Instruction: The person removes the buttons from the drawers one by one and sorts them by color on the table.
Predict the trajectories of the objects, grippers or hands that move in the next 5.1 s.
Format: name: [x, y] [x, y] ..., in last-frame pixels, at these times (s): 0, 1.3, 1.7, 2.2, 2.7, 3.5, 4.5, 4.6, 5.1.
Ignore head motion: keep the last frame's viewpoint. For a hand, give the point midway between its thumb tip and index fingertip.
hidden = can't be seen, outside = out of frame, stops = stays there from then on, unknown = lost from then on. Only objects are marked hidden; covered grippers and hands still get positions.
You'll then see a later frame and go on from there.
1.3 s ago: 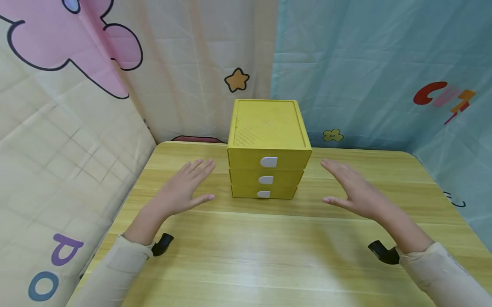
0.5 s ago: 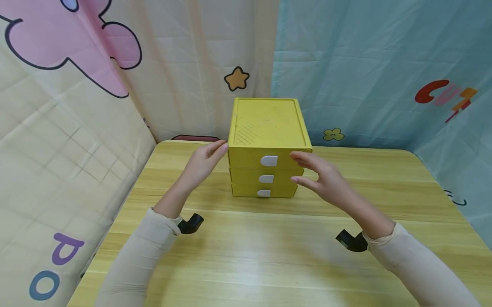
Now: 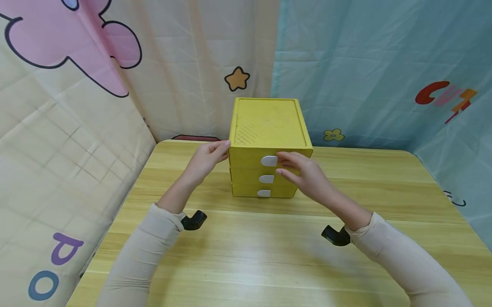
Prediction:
yellow drawer with white handle: [269, 159] [272, 178] [272, 185] [272, 189] stops
blue button with white base: hidden [290, 188] [290, 188] [290, 188] [290, 188] [289, 205] [329, 163] [336, 160] [334, 175]
right hand: [276, 165] [279, 208] [279, 226] [281, 237] [299, 203] [287, 208] [337, 163] [342, 160] [336, 173]

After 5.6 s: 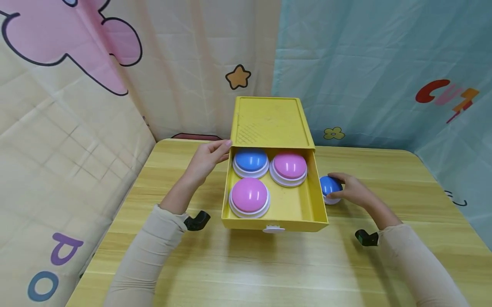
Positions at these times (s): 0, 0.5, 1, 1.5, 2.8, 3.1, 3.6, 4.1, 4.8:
pink button with white base: [249, 197] [249, 197] [249, 197] [249, 197] [250, 196] [254, 186] [301, 159] [347, 173] [341, 219]
right hand: [327, 186] [328, 182] [334, 149] [293, 155] [246, 194] [253, 186] [305, 160] [352, 174] [342, 219]

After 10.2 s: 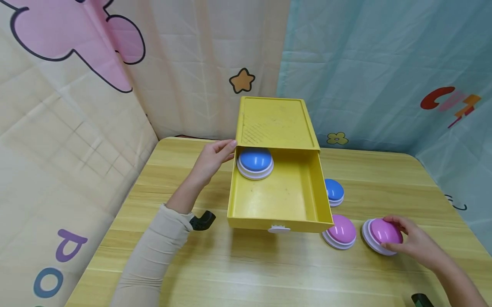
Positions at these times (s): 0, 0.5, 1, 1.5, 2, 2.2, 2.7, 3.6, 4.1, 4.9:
blue button with white base: [255, 162] [255, 162] [255, 162] [255, 162] [255, 162] [255, 162] [253, 164] [254, 171] [254, 175] [299, 143]
right hand: [383, 234] [383, 234] [382, 191] [339, 167] [277, 166] [262, 167] [251, 165] [254, 171] [255, 173] [308, 142]

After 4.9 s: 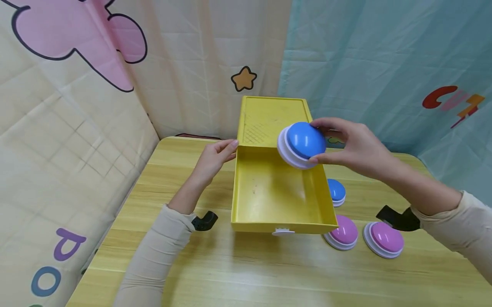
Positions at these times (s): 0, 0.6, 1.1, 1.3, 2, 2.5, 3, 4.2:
blue button with white base: [302, 144] [377, 151] [376, 187] [374, 194] [368, 198] stops
right hand: [310, 143] [385, 149] [381, 185] [378, 192] [373, 197] [370, 170] [339, 180] [289, 236]

